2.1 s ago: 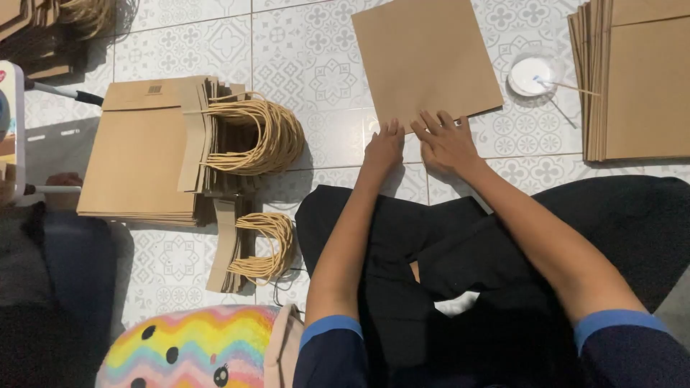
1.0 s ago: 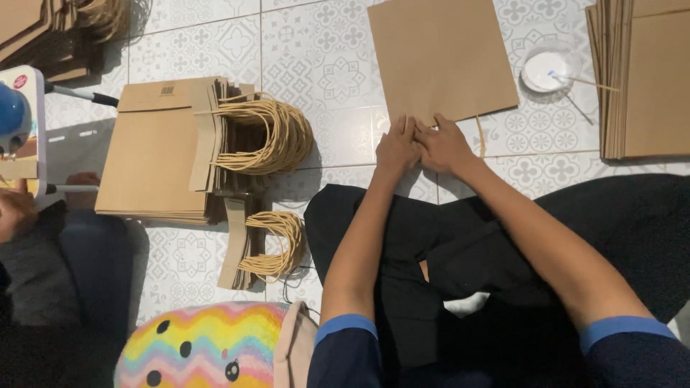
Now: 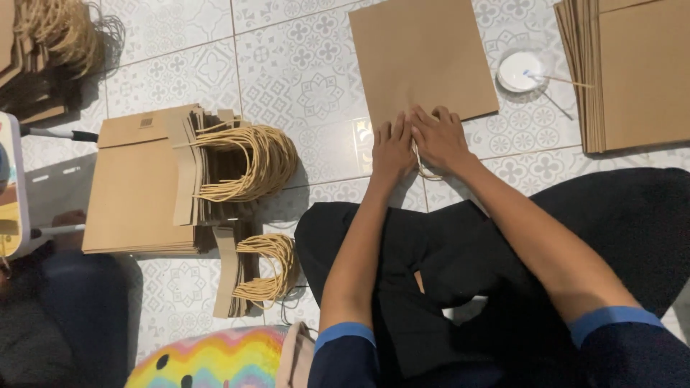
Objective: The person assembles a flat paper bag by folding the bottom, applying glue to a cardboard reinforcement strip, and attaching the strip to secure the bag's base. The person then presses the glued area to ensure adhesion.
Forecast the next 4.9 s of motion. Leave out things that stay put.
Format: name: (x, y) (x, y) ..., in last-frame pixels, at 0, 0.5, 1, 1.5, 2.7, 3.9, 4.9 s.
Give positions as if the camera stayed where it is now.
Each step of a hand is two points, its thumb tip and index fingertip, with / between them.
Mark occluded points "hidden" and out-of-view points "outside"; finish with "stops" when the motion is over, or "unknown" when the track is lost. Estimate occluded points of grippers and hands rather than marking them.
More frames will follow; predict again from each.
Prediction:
brown paper bag with handles: (423, 63) (414, 62) (403, 62) (403, 64) (406, 58) (394, 70) (393, 68)
left hand: (410, 145)/(410, 116) (411, 141)/(403, 118) (396, 152)/(392, 121) (395, 154)/(395, 120) (407, 145)/(404, 114) (412, 159)/(418, 122) (421, 135)/(419, 111)
right hand: (413, 128)/(411, 116) (412, 139)/(408, 123) (417, 133)/(421, 117) (404, 130)/(403, 117) (424, 128)/(422, 116) (430, 125)/(427, 107) (431, 133)/(422, 109)

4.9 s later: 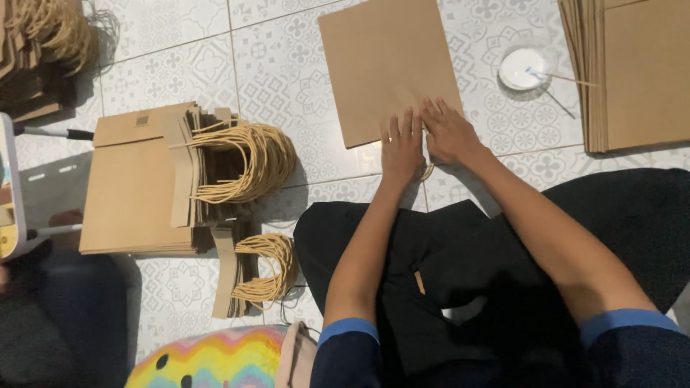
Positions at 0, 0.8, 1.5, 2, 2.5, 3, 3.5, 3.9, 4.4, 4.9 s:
left hand: (421, 135)/(419, 111) (414, 147)/(418, 113) (411, 137)/(412, 111) (410, 147)/(416, 119) (414, 146)/(418, 118) (415, 151)/(420, 119) (415, 143)/(417, 112) (412, 148)/(415, 113) stops
right hand: (431, 134)/(422, 110) (437, 135)/(423, 114) (438, 142)/(422, 118) (439, 143)/(421, 119) (448, 136)/(432, 109) (442, 131)/(426, 109) (435, 131)/(427, 113) (450, 135)/(440, 108) (433, 124)/(420, 100) (446, 136)/(428, 117)

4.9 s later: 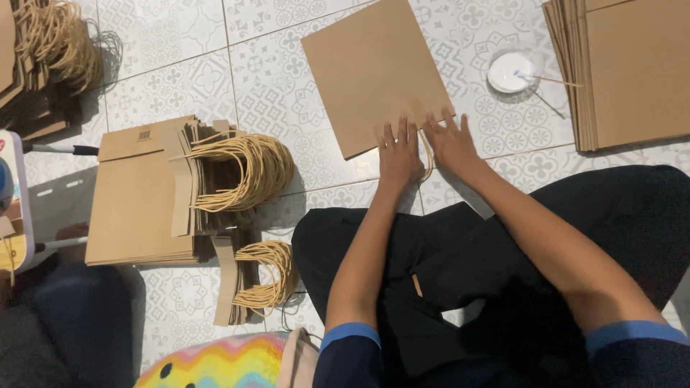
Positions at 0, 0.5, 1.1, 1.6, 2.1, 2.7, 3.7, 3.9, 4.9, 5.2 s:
brown paper bag with handles: (377, 77) (372, 79) (377, 78) (387, 80) (382, 53) (343, 88) (318, 57) (316, 54) stops
left hand: (411, 159)/(411, 124) (411, 157)/(410, 125) (396, 143)/(378, 130) (377, 149)/(369, 138) (340, 120)/(342, 108) (300, 123)/(305, 126) (330, 107)/(304, 99) (331, 104)/(306, 99) (314, 108)/(308, 104) (321, 106)/(307, 98)
right hand: (442, 143)/(424, 125) (436, 141)/(423, 116) (450, 136)/(440, 110) (446, 121)/(464, 105) (455, 93)/(453, 77) (416, 120)/(414, 103) (397, 128)/(390, 111) (395, 129)/(390, 115) (413, 110)/(410, 101) (408, 112)/(406, 103)

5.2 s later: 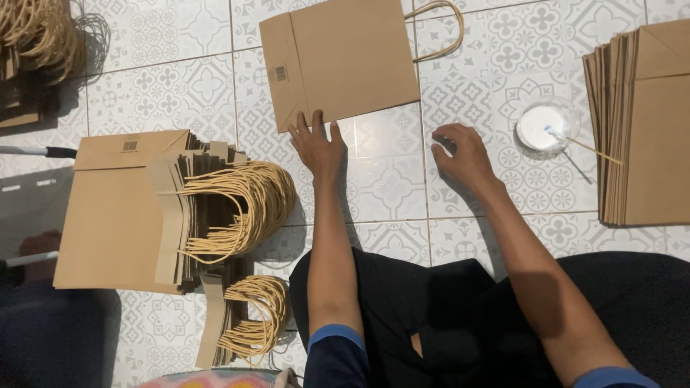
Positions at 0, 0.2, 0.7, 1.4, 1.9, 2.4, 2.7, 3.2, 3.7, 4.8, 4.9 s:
flat brown paper bag without handles: (662, 121) (662, 121) (662, 121) (662, 121) outside outside (685, 119) (683, 110) (552, 74) (492, 109) (540, 90)
left hand: (334, 123)/(319, 111) (341, 120)/(323, 109) (398, 132)/(383, 107) (632, 179)/(607, 177) (642, 168)/(624, 167) (647, 167)/(616, 155) (641, 163)/(625, 161) outside/(689, 122) (499, 118)/(490, 85) (424, 147)/(413, 128) (472, 131)/(456, 109)
right hand: (435, 147)/(433, 136) (434, 149)/(432, 136) (452, 168)/(447, 161) outside outside outside outside outside outside (594, 123)/(618, 97) (662, 120)/outside

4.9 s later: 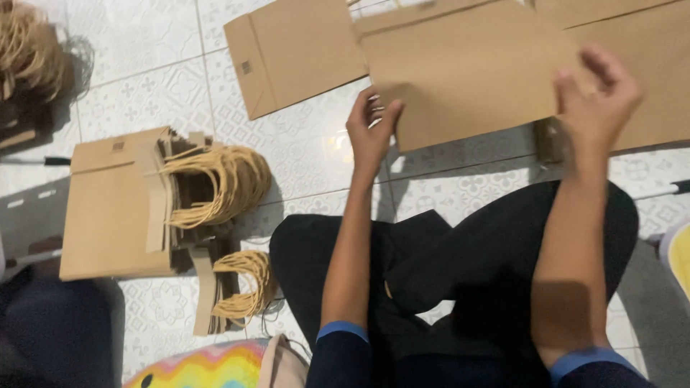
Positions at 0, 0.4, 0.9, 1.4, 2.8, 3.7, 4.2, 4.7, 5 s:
brown paper bag with handles: (296, 50) (296, 50) (296, 50) (296, 50) (296, 50) (296, 50) (296, 50) (296, 35) (291, 33)
flat brown paper bag without handles: (469, 67) (689, 48) outside outside (376, 127) (373, 136) (373, 133) (378, 128) (376, 128)
left hand: (400, 106)/(386, 88) (568, 80)/(551, 62) (595, 105)/(591, 85) (537, 92)/(530, 79) (369, 196)/(348, 149) (368, 195)/(346, 151) (348, 146)/(334, 138) (326, 86)/(315, 75) (323, 82)/(309, 68)
right hand: (563, 77)/(586, 53) outside outside outside (420, 171)/(420, 139) (421, 180)/(415, 151) (422, 179)/(423, 156) (412, 168)/(405, 151) (418, 177)/(404, 151)

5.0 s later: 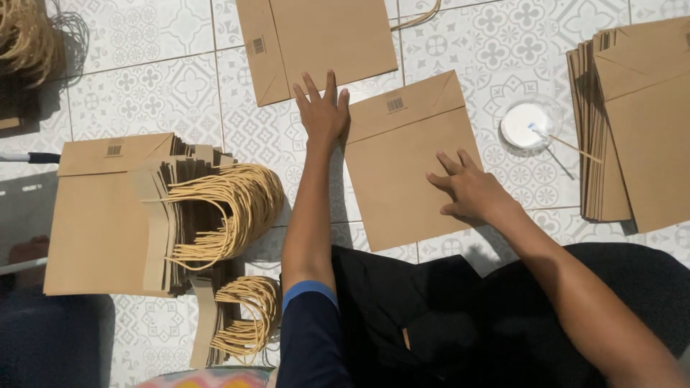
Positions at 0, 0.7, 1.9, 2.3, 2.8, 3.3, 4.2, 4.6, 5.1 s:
brown paper bag with handles: (316, 32) (314, 46) (314, 46) (314, 46) (314, 46) (314, 46) (314, 46) (325, 47) (309, 60)
flat brown paper bag without handles: (410, 161) (408, 157) (406, 159) (405, 157) (406, 151) (403, 161) (403, 149) (415, 154) (417, 145)
left hand: (345, 90)/(330, 72) (345, 113)/(321, 95) (343, 124)/(320, 99) (385, 212)/(372, 174) (406, 287)/(389, 266) (380, 231)/(355, 208) (359, 177)/(342, 151) (313, 110)/(304, 93) (322, 128)/(313, 129)
right hand: (444, 211)/(430, 179) (444, 216)/(425, 176) (444, 217)/(422, 180) (439, 210)/(420, 170) (430, 219)/(424, 185) (451, 210)/(459, 174) (435, 213)/(426, 171) (437, 222)/(420, 195) (436, 218)/(418, 188)

